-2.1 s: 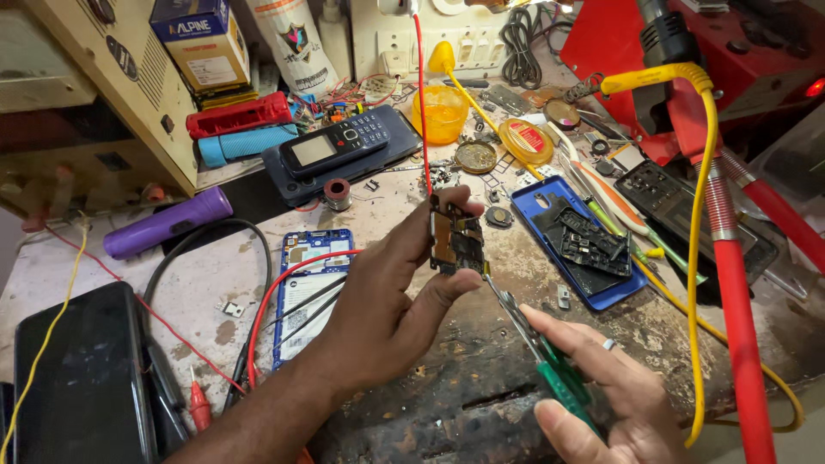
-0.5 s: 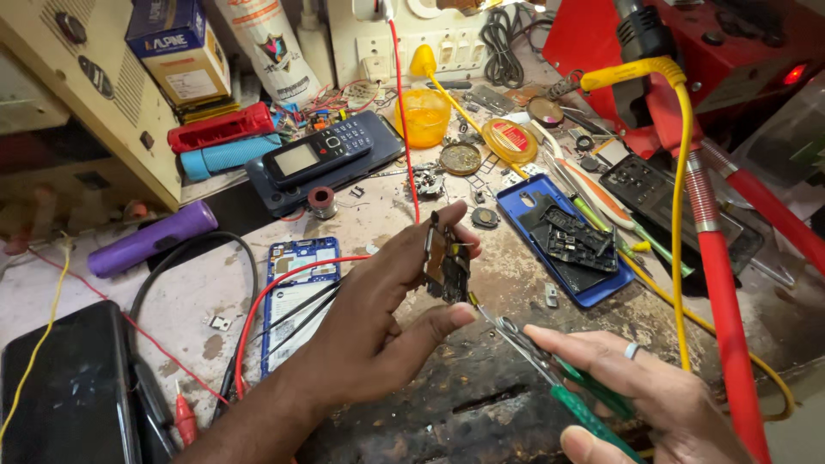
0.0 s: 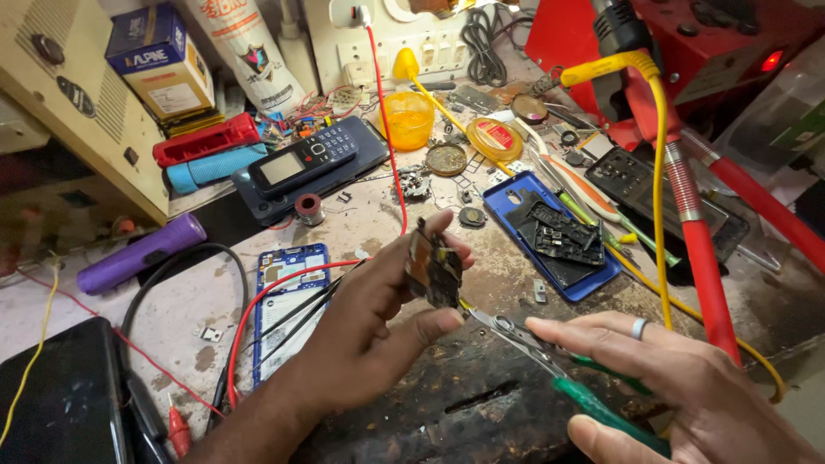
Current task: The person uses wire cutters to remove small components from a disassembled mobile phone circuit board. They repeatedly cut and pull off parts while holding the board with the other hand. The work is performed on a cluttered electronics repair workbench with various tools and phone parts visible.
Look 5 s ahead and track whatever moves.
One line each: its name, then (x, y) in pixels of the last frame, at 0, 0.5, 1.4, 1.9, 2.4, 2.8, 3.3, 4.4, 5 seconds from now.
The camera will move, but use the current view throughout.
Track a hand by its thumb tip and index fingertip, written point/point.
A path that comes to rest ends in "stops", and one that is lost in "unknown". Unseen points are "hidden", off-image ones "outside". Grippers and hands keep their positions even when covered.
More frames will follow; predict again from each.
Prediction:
green-handled wire cutters: (557, 369) (548, 362) (562, 357) (568, 347) (518, 338) (520, 338) (525, 341) (529, 328) (552, 329)
phone circuit board: (434, 267) (440, 254) (438, 261) (430, 256) (449, 270) (445, 281) (446, 303) (443, 299) (470, 287)
left hand: (456, 320)/(444, 211) (454, 309)/(448, 214) (443, 301)/(458, 238) (441, 294)/(440, 221) (463, 318)/(455, 225) (357, 231)/(456, 232) (442, 307)/(471, 253) (436, 314)/(458, 251) (346, 220)/(371, 183)
right hand: (580, 420)/(547, 329) (569, 419)/(537, 336) (582, 407)/(547, 333) (568, 406)/(556, 296) (515, 386)/(516, 281) (514, 384)/(514, 291) (523, 394)/(512, 298) (517, 361)/(524, 287) (543, 355)/(549, 283)

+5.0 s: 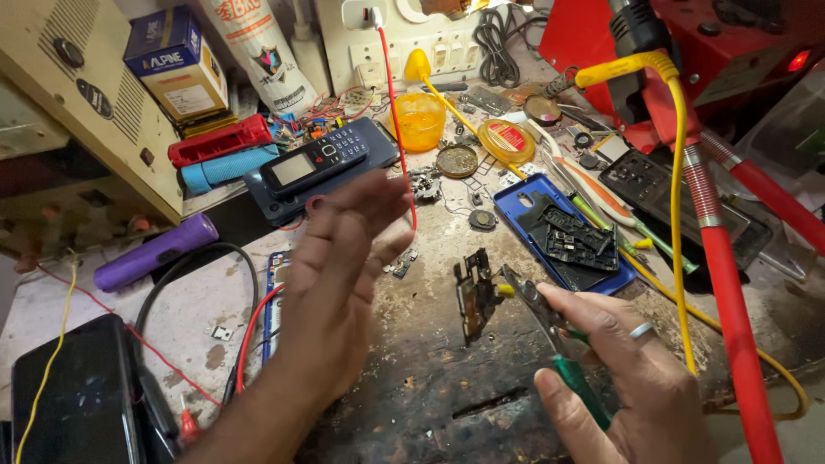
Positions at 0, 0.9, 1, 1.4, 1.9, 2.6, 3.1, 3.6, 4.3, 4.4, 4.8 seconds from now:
green-handled wire cutters: (559, 339) (550, 339) (552, 338) (546, 345) (534, 344) (529, 345) (528, 345) (530, 344) (530, 345) (530, 344) (539, 349)
phone circuit board: (476, 294) (467, 289) (470, 293) (464, 306) (450, 303) (447, 309) (445, 309) (448, 311) (448, 311) (448, 310) (464, 310)
left hand: (349, 227)/(375, 188) (419, 282)/(458, 225) (422, 299)/(472, 230) (428, 312)/(481, 243) (412, 269)/(444, 216) (411, 269)/(463, 235) (408, 266)/(466, 236) (421, 274)/(481, 269) (425, 271)/(483, 264) (420, 273)/(482, 266) (446, 301)/(478, 270)
right hand: (549, 365)/(556, 291) (541, 372)/(545, 293) (547, 374)/(542, 299) (544, 388)/(528, 313) (524, 390)/(524, 300) (523, 392)/(523, 305) (525, 395)/(521, 308) (525, 391)/(523, 309) (525, 390)/(524, 308) (528, 389)/(524, 309) (539, 392)/(537, 312)

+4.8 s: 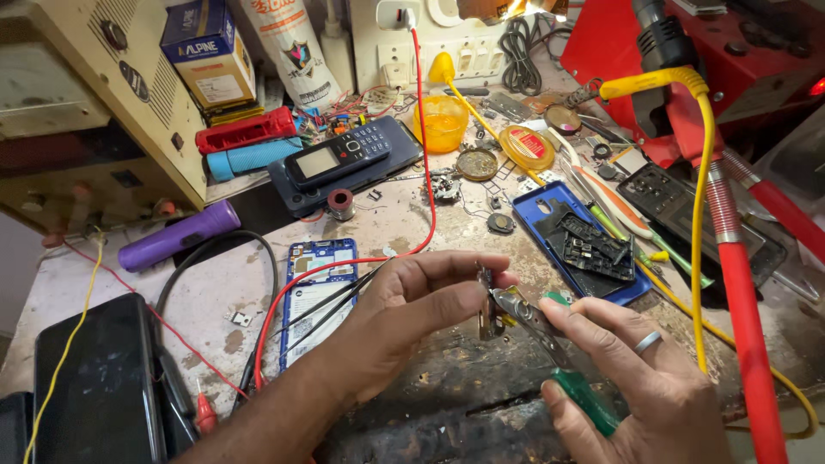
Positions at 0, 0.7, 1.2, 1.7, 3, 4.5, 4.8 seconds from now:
green-handled wire cutters: (557, 348) (556, 347) (667, 326) (527, 300) (532, 308) (548, 336) (548, 337)
phone circuit board: (487, 304) (483, 308) (450, 270) (453, 269) (465, 278) (476, 308) (475, 309)
left hand: (473, 293)/(501, 267) (475, 306)/(504, 272) (424, 264)/(468, 225) (426, 264)/(453, 213) (460, 287)/(462, 218) (476, 350)/(484, 258) (477, 351)/(483, 257)
right hand: (554, 390)/(557, 311) (548, 391)/(557, 315) (652, 363)/(669, 301) (520, 338)/(523, 255) (524, 344)/(521, 264) (531, 356)/(531, 291) (532, 357)/(529, 293)

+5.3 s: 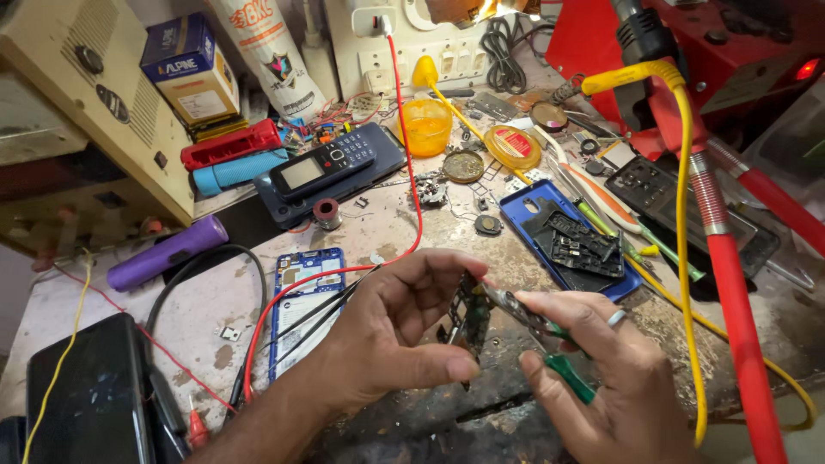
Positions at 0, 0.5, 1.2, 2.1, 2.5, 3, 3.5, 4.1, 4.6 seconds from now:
left hand: (464, 374)/(478, 269) (464, 363)/(476, 261) (429, 271)/(480, 263) (473, 397)/(495, 276) (474, 390)/(491, 283) (476, 391)/(487, 280) (476, 393)/(486, 278) (462, 361)/(478, 262) (474, 373)/(487, 272)
right hand: (528, 356)/(525, 299) (524, 357)/(519, 299) (530, 362)/(532, 299) (537, 369)/(537, 302) (566, 369)/(537, 295) (554, 375)/(521, 284) (557, 365)/(526, 271) (552, 369)/(527, 269) (553, 360)/(525, 273)

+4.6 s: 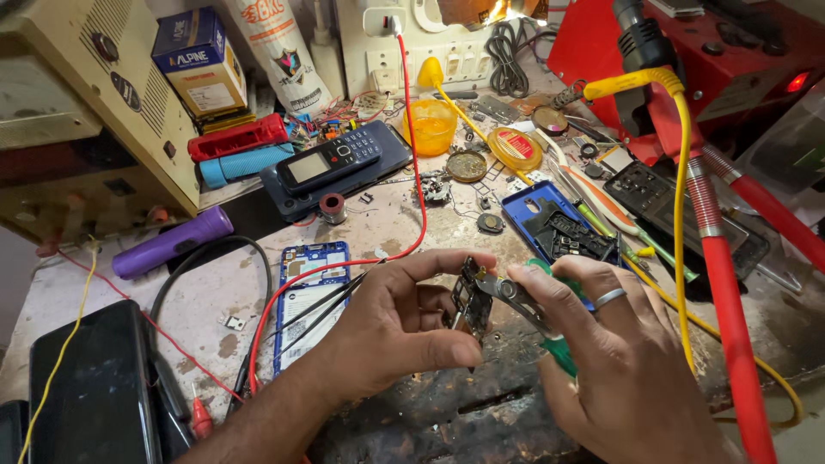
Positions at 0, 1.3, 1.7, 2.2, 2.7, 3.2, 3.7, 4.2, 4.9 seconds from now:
green-handled wire cutters: (548, 317) (674, 280) (577, 249) (505, 228) (496, 226) (524, 196) (556, 200) (550, 215) (550, 215)
phone circuit board: (470, 304) (414, 276) (446, 254) (480, 338) (475, 332) (470, 322) (462, 331) stops
small component with yellow tab: hidden hidden (534, 215) (455, 225) (419, 252) (383, 280) (386, 288) (399, 275) (417, 257)
left hand: (475, 359)/(488, 265) (449, 326)/(428, 241) (451, 291)/(440, 206) (487, 391)/(501, 307) (483, 372)/(487, 280) (467, 351)/(469, 286) (379, 308)/(383, 278) (379, 299)/(382, 288) (407, 249)/(413, 249)
right hand: (549, 352)/(525, 266) (602, 304)/(613, 235) (586, 274)/(572, 210) (525, 242)/(471, 193) (538, 258)/(475, 206) (573, 236)/(526, 180) (562, 230)/(566, 174) (427, 283)/(428, 267) (447, 248)/(431, 240)

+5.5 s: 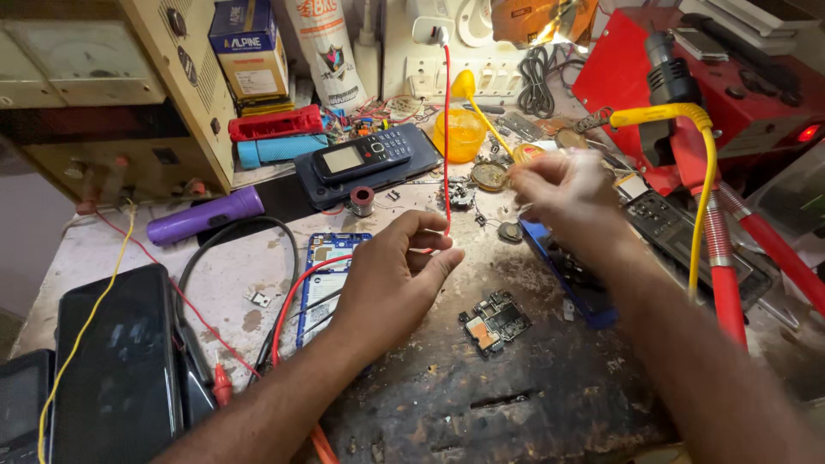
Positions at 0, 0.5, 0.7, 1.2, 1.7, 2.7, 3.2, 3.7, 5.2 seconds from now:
phone circuit board: (495, 324) (495, 324) (495, 324) (494, 320) (486, 317) (496, 311) (476, 283) (475, 296) (476, 305)
left hand: (458, 255)/(444, 230) (455, 270)/(452, 253) (459, 295)/(455, 276) (458, 341)/(471, 292) (471, 362)/(490, 266) (498, 359)/(492, 273) (470, 333)/(461, 257) (466, 349)/(455, 284) (470, 337)/(468, 284)
right hand: (516, 178)/(512, 185) (565, 96)/(557, 106) (552, 209)/(549, 202) (479, 366)/(538, 298) (487, 366)/(540, 295) (539, 317)/(528, 325) (528, 329)/(525, 318) (564, 330)/(553, 306) (502, 306)/(492, 287)

